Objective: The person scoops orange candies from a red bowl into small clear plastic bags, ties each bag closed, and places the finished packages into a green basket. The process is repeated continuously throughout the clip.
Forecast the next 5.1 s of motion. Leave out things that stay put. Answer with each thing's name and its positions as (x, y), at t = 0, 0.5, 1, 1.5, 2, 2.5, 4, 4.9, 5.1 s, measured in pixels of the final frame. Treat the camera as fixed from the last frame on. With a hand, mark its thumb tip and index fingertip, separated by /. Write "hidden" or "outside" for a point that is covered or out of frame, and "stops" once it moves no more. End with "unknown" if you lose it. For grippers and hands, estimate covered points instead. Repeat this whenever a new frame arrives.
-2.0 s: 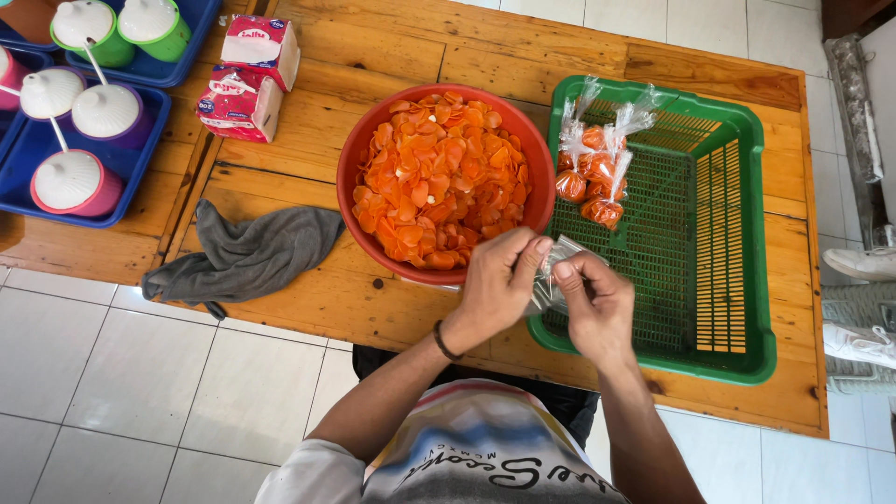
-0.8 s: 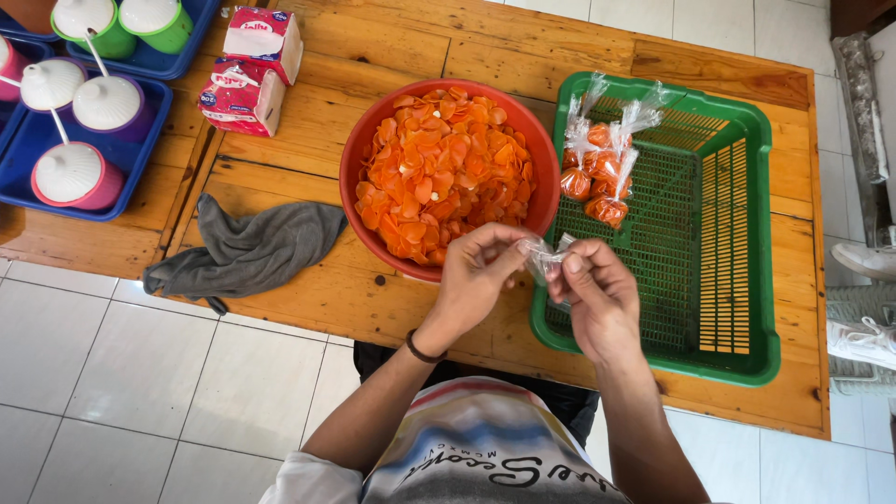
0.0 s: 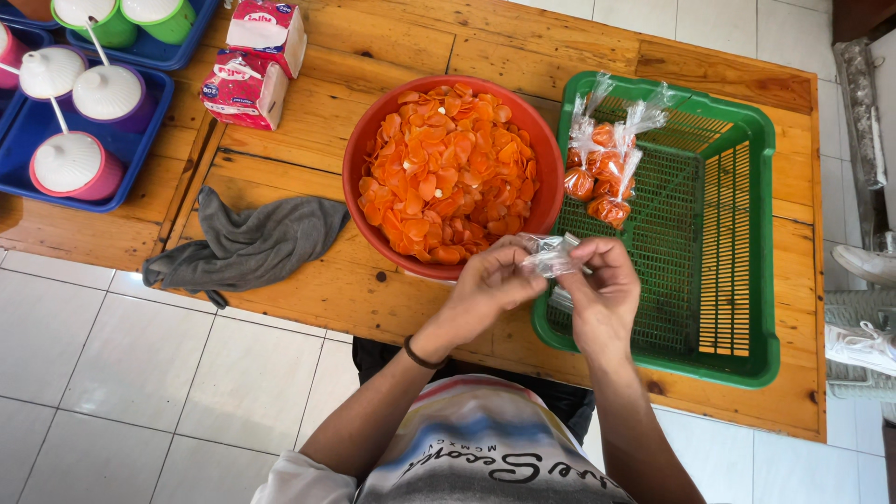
small clear plastic bag: (552, 256) (552, 258) (526, 247) (508, 258) (493, 240) (473, 235) (470, 229) (470, 231) (466, 237)
left hand: (545, 279)/(540, 278) (549, 275)/(540, 243) (511, 253)/(513, 243) (497, 251)/(500, 240) (491, 245)/(492, 231) (452, 227)/(454, 220) (451, 220)/(454, 213) stops
right hand: (557, 260)/(575, 252) (568, 252)/(588, 251) (544, 251)/(540, 247) (529, 245)/(519, 232) (507, 255)/(502, 239) (487, 196)/(464, 158) (484, 214)/(477, 199) (491, 214)/(469, 194) (475, 221)/(457, 224)

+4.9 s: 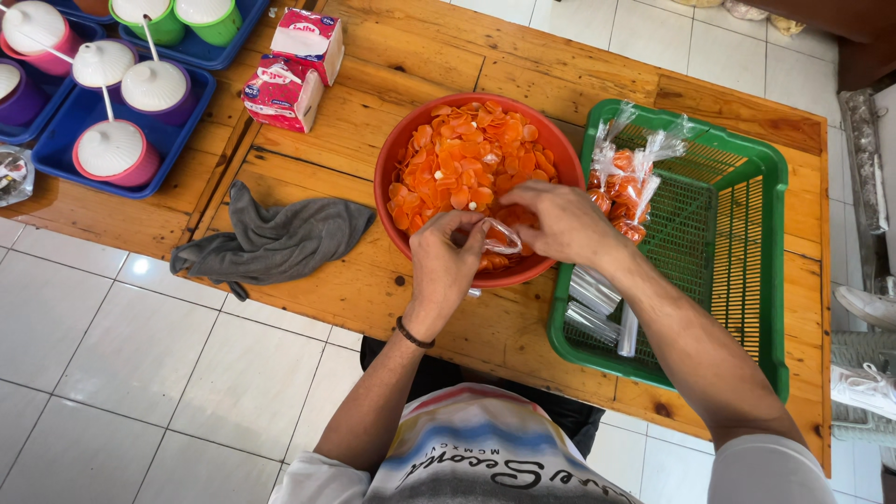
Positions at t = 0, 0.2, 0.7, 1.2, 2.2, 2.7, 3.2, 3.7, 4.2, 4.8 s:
right hand: (519, 225)/(498, 204) (506, 229)/(489, 232) (502, 257)/(501, 226) (530, 201)/(518, 193) (496, 220)/(484, 207) (519, 213)/(506, 204) (517, 226)/(506, 211) (499, 237)/(487, 217) (500, 235)/(501, 222) (503, 223)/(496, 206)

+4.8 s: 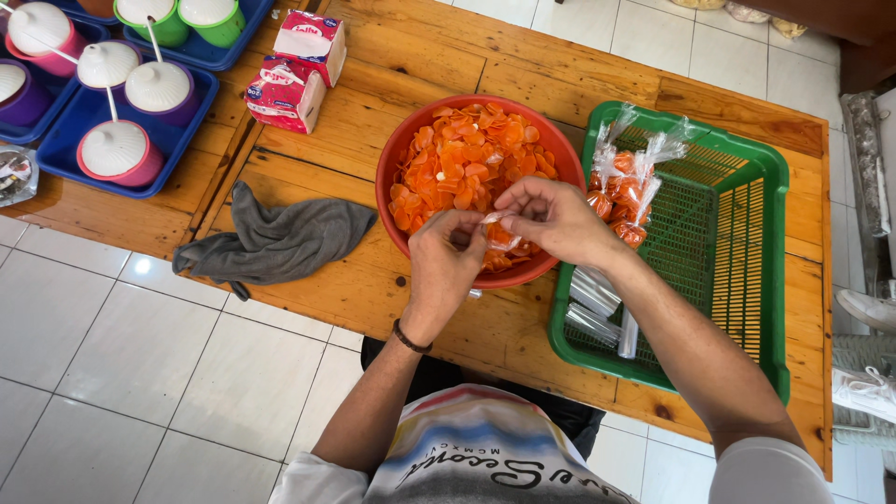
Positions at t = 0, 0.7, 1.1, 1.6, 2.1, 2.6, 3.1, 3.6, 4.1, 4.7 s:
small clear plastic bag: (501, 237) (498, 236) (496, 241) (486, 245) (497, 240) (501, 237) (519, 233) (522, 250) (524, 243) (533, 232)
orange candy slice: hidden (520, 209) (496, 224) hidden hidden hidden hidden hidden hidden hidden
left hand: (479, 230)/(483, 220) (471, 229)/(476, 220) (474, 227)/(477, 218) (470, 227)/(473, 220) (484, 220)/(486, 218) (530, 248)/(525, 222) (527, 256)/(512, 260) (535, 270)/(519, 279) (542, 278)/(539, 270) (522, 228)/(522, 225)
right hand: (505, 224)/(498, 207) (525, 213)/(515, 201) (505, 222)/(492, 208) (495, 262)/(486, 244) (512, 218)/(498, 216) (521, 218)/(506, 218) (549, 187)/(544, 185) (535, 238)/(528, 223) (524, 219)/(526, 219) (572, 185)/(573, 169)

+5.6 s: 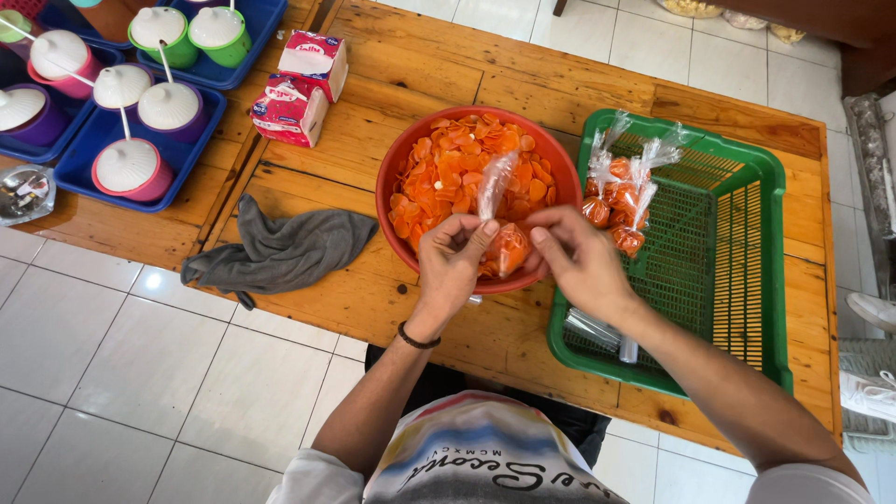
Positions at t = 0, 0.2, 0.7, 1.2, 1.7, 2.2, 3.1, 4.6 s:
small clear plastic bag: (504, 234) (522, 257) (518, 260) (518, 225) (502, 243) (522, 257) (518, 273) (527, 232)
left hand: (497, 218)/(496, 226) (514, 242)/(507, 247) (512, 245)/(521, 239) (489, 229)/(496, 218) (505, 224)/(501, 215) (515, 239)/(514, 237) (522, 243)/(516, 233) (529, 236)/(527, 234)
right hand: (534, 235)/(528, 221) (539, 252)/(493, 244) (541, 274)/(542, 282) (533, 244)/(536, 250) (503, 236)/(507, 241) (534, 218)/(523, 219) (525, 250)/(516, 235) (527, 246)/(526, 222)

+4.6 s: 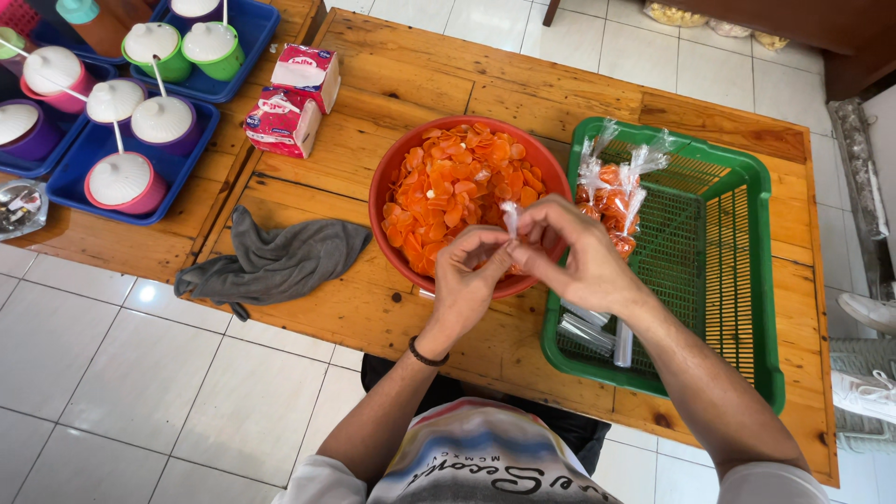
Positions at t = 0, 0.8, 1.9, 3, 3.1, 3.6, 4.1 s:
small clear plastic bag: (514, 241) (625, 195) stops
small clear plastic bag: (584, 309) (584, 309) (589, 290) (517, 234) (519, 231) (531, 182) (530, 200)
left hand: (519, 244)/(517, 242) (528, 250)/(526, 244) (529, 255)/(531, 251) (511, 232)/(502, 253) (506, 235)/(494, 259) (489, 244)/(486, 247) (522, 227)/(491, 199)
right hand: (518, 254)/(516, 230) (609, 221)/(620, 201) (589, 277)/(590, 276) (542, 188)/(547, 199) (553, 180)/(556, 190) (609, 145)/(599, 155) (593, 174)/(584, 183)

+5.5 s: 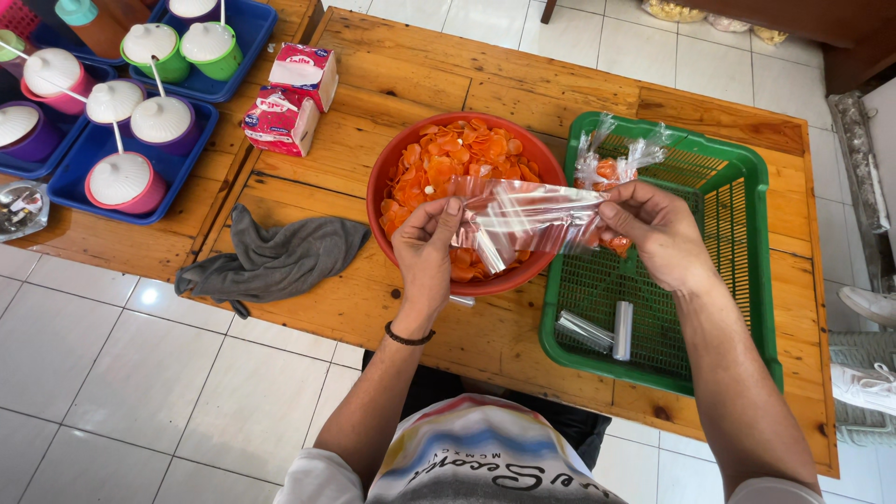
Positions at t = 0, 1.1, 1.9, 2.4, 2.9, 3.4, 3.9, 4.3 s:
left hand: (454, 204)/(459, 198) (536, 234)/(529, 223) (535, 241)/(525, 237) (510, 229)/(514, 227) (509, 232)/(507, 221) (510, 235)/(507, 222) (510, 243)/(509, 232) (526, 246)/(523, 240)
right hand: (602, 208)/(599, 206) (540, 233)/(537, 227) (525, 240)/(531, 242) (531, 250)/(540, 232) (522, 256)/(526, 228) (521, 253)/(529, 223) (543, 242)/(520, 249) (534, 258)/(535, 237)

